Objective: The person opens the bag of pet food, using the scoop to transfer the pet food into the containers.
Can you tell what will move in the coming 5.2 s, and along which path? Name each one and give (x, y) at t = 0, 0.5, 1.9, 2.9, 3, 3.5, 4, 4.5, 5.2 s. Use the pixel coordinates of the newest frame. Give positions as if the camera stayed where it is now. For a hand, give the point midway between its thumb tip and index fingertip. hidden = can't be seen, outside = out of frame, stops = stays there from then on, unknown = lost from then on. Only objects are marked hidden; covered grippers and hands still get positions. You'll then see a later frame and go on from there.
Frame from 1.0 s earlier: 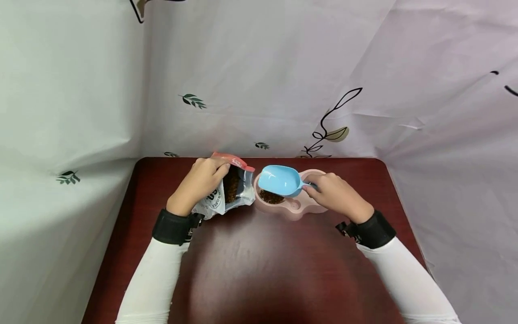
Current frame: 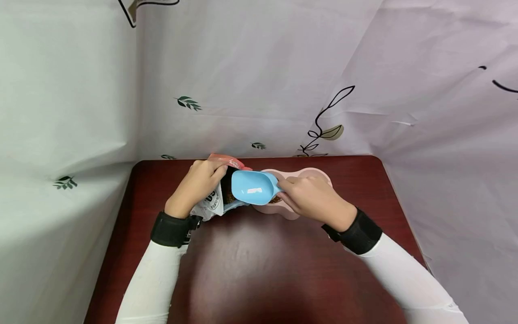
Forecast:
blue plastic scoop: (254, 187) (244, 190) hidden hidden hidden (238, 197) (242, 193) (244, 194) (256, 196)
left hand: (225, 171) (232, 172) (233, 181) (232, 182) (232, 181) (232, 181) (230, 180) (230, 179) (225, 176)
right hand: (285, 197) (267, 197) (236, 192) (237, 195) (238, 195) (246, 198) (254, 195) (263, 198) (281, 206)

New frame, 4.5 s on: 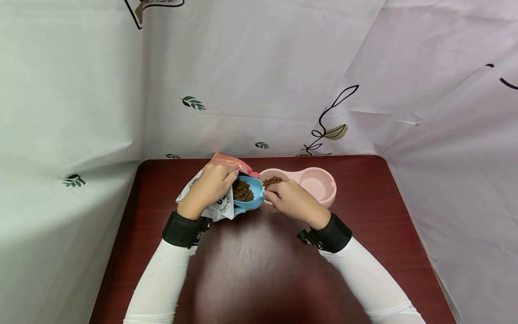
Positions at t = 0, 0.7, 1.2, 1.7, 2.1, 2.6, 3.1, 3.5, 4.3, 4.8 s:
blue plastic scoop: (248, 193) (259, 194) (273, 194) (300, 189) (321, 185) (333, 187) (332, 185) (333, 184) (331, 182) (326, 177)
right hand: (266, 197) (284, 205) (302, 206) (328, 202) (346, 198) (356, 195) (351, 186) stops

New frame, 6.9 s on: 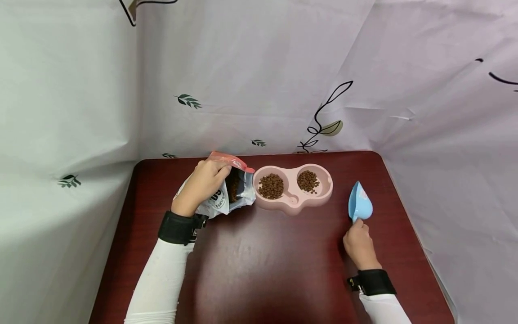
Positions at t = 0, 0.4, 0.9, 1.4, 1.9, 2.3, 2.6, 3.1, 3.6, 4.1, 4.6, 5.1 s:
blue plastic scoop: (360, 203) (343, 206) (341, 207) (341, 206) (342, 211) stops
red and silver pet food bag: (219, 186) (220, 187) (219, 187) (219, 186) (218, 187) (217, 189) (217, 189) (220, 192) (237, 197) (238, 197) (236, 198) (231, 196)
left hand: (227, 172) (228, 172) (229, 173) (231, 174) (231, 175) (237, 176) (240, 179) (246, 176) (243, 173) (229, 170) (220, 178) (219, 196)
right hand: (361, 229) (346, 234) (338, 234) (336, 223) (296, 206) (263, 194) (252, 201) (258, 207) (267, 200) (268, 181) (264, 183) (256, 172)

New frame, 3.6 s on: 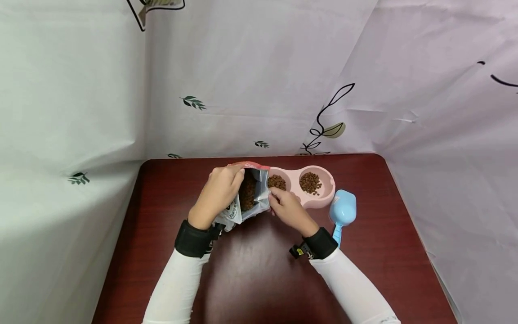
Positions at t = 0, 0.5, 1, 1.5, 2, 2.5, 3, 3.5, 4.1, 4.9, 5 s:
red and silver pet food bag: (240, 196) (240, 196) (238, 197) (233, 195) (230, 195) (231, 195) (231, 196) (234, 195) (229, 193) (223, 188) (225, 186)
left hand: (245, 173) (232, 169) (223, 177) (222, 195) (222, 209) (219, 203) (218, 157) (241, 154) (231, 154) (203, 153) (200, 154)
right hand: (269, 200) (270, 181) (266, 183) (258, 172) (241, 153) (245, 156) (248, 168) (258, 182) (237, 243) (245, 201) (248, 197)

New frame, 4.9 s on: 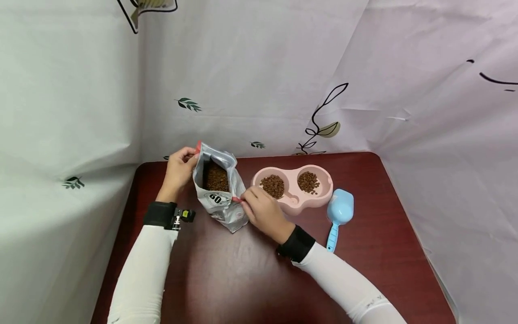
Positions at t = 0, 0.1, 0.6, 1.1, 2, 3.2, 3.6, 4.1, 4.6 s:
red and silver pet food bag: (220, 189) (222, 187) (220, 186) (217, 187) (216, 189) (223, 199) (241, 204) (260, 205) (260, 206)
left hand: (199, 154) (196, 156) (183, 166) (179, 181) (185, 185) (188, 191) (209, 195) (231, 196) (230, 192)
right hand: (242, 202) (245, 197) (254, 178) (254, 173) (248, 186) (263, 195) (281, 200) (300, 198) (297, 182)

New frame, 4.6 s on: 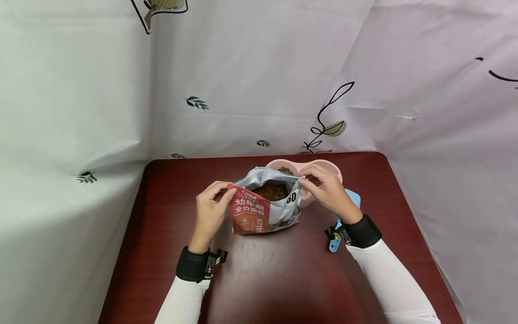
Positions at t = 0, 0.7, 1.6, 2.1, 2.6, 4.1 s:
right hand: (302, 180) (308, 177) (302, 179) (302, 178) (299, 179) (288, 184)

